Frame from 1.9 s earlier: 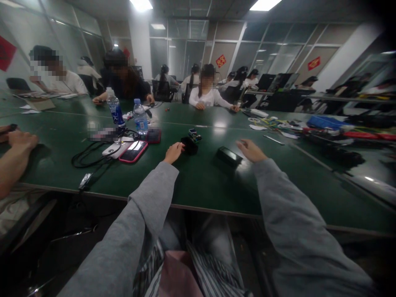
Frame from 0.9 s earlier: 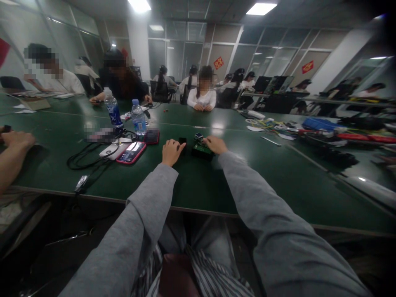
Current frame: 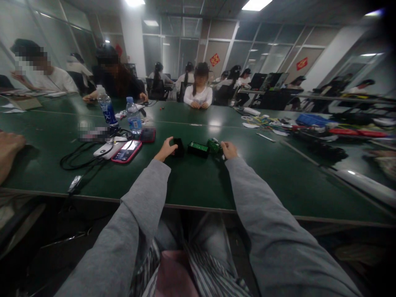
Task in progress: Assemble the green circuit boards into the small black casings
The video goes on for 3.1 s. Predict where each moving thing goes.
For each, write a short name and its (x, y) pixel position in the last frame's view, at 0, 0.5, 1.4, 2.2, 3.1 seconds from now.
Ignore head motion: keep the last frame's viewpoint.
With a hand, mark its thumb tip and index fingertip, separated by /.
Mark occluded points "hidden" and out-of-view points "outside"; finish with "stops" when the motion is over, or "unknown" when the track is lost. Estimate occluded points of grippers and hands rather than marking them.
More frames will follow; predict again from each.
empty black casing: (178, 147) (181, 152) (192, 158) (214, 168) (199, 173)
left hand: (177, 147)/(172, 137) (179, 145)/(178, 144) (180, 141)/(179, 148) (181, 143)/(182, 150) (182, 144)/(183, 151)
right hand: (221, 142)/(221, 144) (216, 148)/(218, 142) (196, 165)/(194, 149) (220, 164)/(212, 161) (198, 183)/(198, 161)

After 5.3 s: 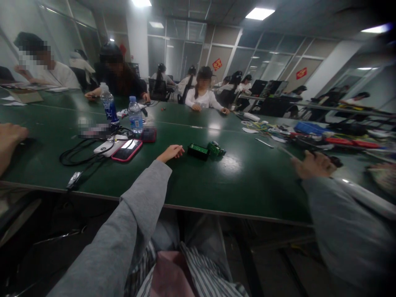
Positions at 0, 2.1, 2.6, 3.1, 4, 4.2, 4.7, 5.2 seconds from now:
black casing with green board: (198, 152) (198, 152) (198, 152) (198, 152) (194, 146) (194, 146) (202, 144) (205, 139)
black casing with green board: hidden hidden hidden (254, 161) (189, 152) (191, 153) (196, 149) (199, 146)
left hand: (182, 146)/(184, 152) (182, 147)/(184, 153) (183, 147)/(184, 153) (183, 147)/(184, 153) (180, 142)/(181, 147) (186, 147)/(181, 144) (185, 148)/(182, 143) (175, 143)/(176, 140)

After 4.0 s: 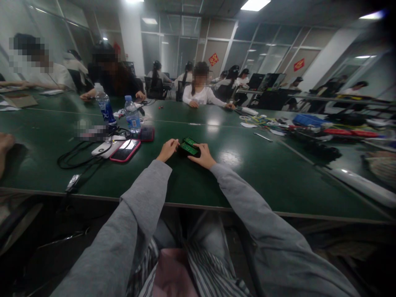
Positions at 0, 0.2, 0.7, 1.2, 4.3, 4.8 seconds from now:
black casing with green board: (192, 144) (192, 144) (200, 141) (202, 137) stops
black casing with green board: (187, 150) (189, 150) (195, 146) (197, 143) stops
left hand: (178, 140)/(179, 145) (184, 145)/(179, 142) (183, 146)/(180, 141) (173, 142)/(174, 138) unknown
right hand: (188, 157)/(193, 145) (187, 157)/(194, 146) (194, 150)/(205, 141) (198, 148)/(204, 137) (158, 124)/(151, 127) (183, 147)/(183, 139)

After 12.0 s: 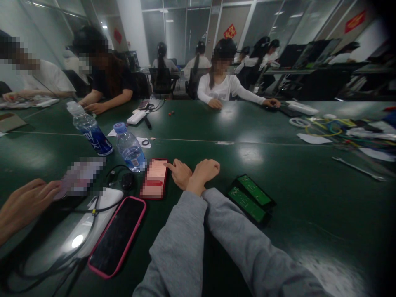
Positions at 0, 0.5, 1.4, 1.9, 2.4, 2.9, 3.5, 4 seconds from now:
right hand: (173, 169)/(165, 165) (174, 170)/(166, 165) (173, 171)/(163, 166) (173, 170)/(165, 166) (173, 170)/(162, 167) (173, 171)/(162, 166) (173, 171)/(164, 165) (172, 173)/(164, 173)

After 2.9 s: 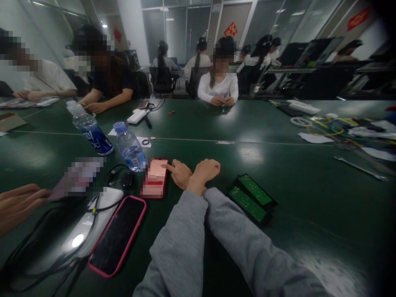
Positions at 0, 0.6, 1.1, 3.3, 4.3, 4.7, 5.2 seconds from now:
black casing with green board: (256, 191) (256, 191) (256, 191) (256, 191) (251, 188) (249, 190) (244, 191)
black casing with green board: (248, 204) (248, 204) (248, 204) (248, 204) (245, 202) (242, 204) (238, 207)
left hand: (215, 169)/(221, 175) (217, 169)/(222, 176) (219, 171)/(223, 176) (213, 170)/(218, 176) (233, 188)/(232, 182) (236, 193)/(232, 183) (232, 189)/(229, 178)
right hand: (174, 171)/(163, 166) (174, 170)/(164, 165) (172, 172)/(165, 173) (191, 183)/(189, 174) (243, 209)/(247, 192) (240, 214)/(238, 196) (237, 220)/(233, 199)

